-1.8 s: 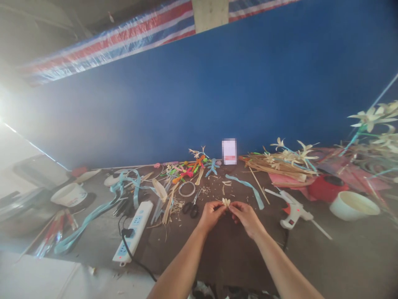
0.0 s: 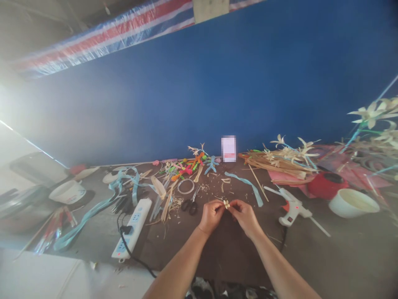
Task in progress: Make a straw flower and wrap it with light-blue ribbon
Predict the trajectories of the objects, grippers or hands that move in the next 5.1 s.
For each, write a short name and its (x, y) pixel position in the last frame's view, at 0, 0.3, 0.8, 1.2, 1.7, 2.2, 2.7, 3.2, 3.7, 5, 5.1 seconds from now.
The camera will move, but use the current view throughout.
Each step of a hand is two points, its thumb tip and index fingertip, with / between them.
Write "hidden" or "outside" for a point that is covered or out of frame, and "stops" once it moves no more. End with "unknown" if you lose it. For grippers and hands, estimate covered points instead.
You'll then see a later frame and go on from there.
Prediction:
small cream straw flower: (226, 203) (227, 206) (226, 204) (223, 200) (223, 199) (226, 200) (226, 203) (225, 203) (227, 206) (231, 213) (231, 214)
left hand: (226, 206)/(229, 208) (227, 207)/(230, 208) (226, 206)/(229, 208) (223, 204)/(226, 204) (224, 203)/(226, 203) (225, 204)/(228, 202) (228, 207)/(229, 204) (228, 207)/(230, 205) (229, 208)/(230, 208) (231, 212)/(234, 215) (231, 213)/(234, 215)

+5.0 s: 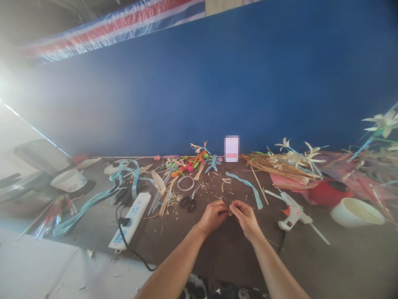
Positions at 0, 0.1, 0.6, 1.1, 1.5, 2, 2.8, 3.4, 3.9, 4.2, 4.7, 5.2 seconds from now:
small cream straw flower: (230, 213) (230, 214) (231, 211) (231, 209) (225, 206) (224, 202) (227, 205) (227, 205) (219, 196) (213, 192) (214, 194) (218, 196)
left hand: (230, 212)/(233, 215) (230, 213)/(233, 216) (233, 215)/(233, 218) (231, 212)/(232, 212) (227, 208)/(229, 210) (225, 205)/(225, 208) (227, 207)/(229, 208) (228, 207)/(229, 208) (221, 200)/(221, 202) (216, 195)/(217, 198) (216, 197)/(217, 200) (220, 201)/(221, 203)
right hand: (231, 205)/(233, 212) (231, 205)/(233, 212) (230, 208)/(232, 213) (234, 203)/(233, 207) (230, 209)/(227, 207) (229, 213)/(227, 212) (230, 206)/(231, 210) (234, 203)/(234, 207) (233, 204)/(232, 206) (241, 233)/(237, 237) (232, 229)/(227, 224) (221, 205)/(220, 202)

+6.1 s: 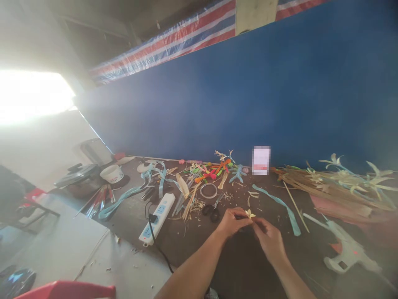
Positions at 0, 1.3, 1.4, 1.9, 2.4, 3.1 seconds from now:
wide pale husk piece: (182, 185) (182, 185) (182, 185) (174, 181) (176, 179) (178, 178)
left hand: (253, 221)/(252, 220) (242, 231)/(237, 210) (217, 217)/(220, 206) (193, 188)/(190, 183) (185, 177)/(182, 174) (195, 187)/(198, 178)

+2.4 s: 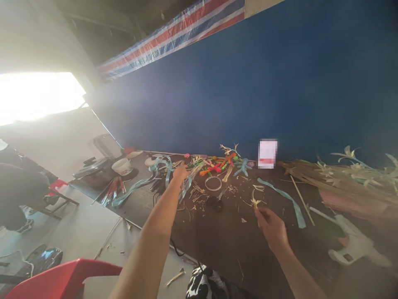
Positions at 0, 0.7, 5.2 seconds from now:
small cream straw flower: (255, 203) (255, 199) (236, 198)
left hand: (190, 170)/(187, 167) (200, 179)/(202, 170) (239, 203)/(241, 203)
right hand: (257, 211)/(255, 212) (257, 207)/(254, 209) (290, 287)/(286, 285)

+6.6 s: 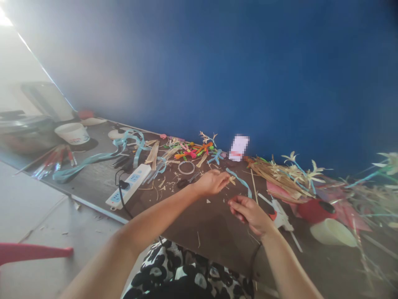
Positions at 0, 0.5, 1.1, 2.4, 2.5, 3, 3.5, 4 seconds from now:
thin straw strip: (239, 218) (240, 190) (238, 189) (231, 179) (230, 180) hidden hidden hidden
left hand: (228, 184)/(230, 180) (232, 187)/(231, 190) (236, 188)/(235, 193) (233, 184)/(231, 190) (229, 182)/(228, 188) (229, 185)/(228, 193) (227, 185)/(224, 194) (231, 190)/(226, 193)
right hand: (231, 202)/(231, 205) (249, 189)/(248, 195) (246, 182)/(244, 186) (237, 178)/(234, 173) (236, 177)/(234, 171) (236, 185)/(227, 180) (230, 189)/(222, 187) (227, 194)/(220, 194)

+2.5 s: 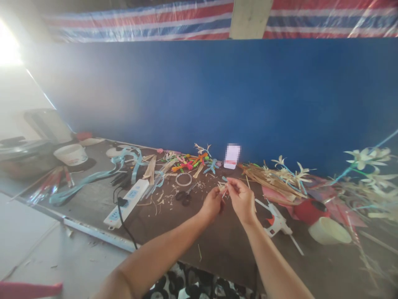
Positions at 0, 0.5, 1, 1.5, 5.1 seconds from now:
left hand: (225, 190)/(224, 196) (225, 193)/(225, 201) (223, 193)/(221, 203) (226, 198)/(222, 201) unknown
right hand: (230, 185)/(228, 179) (230, 192)/(222, 188) (224, 196)/(217, 195) (222, 201)/(215, 201) (218, 205)/(212, 204)

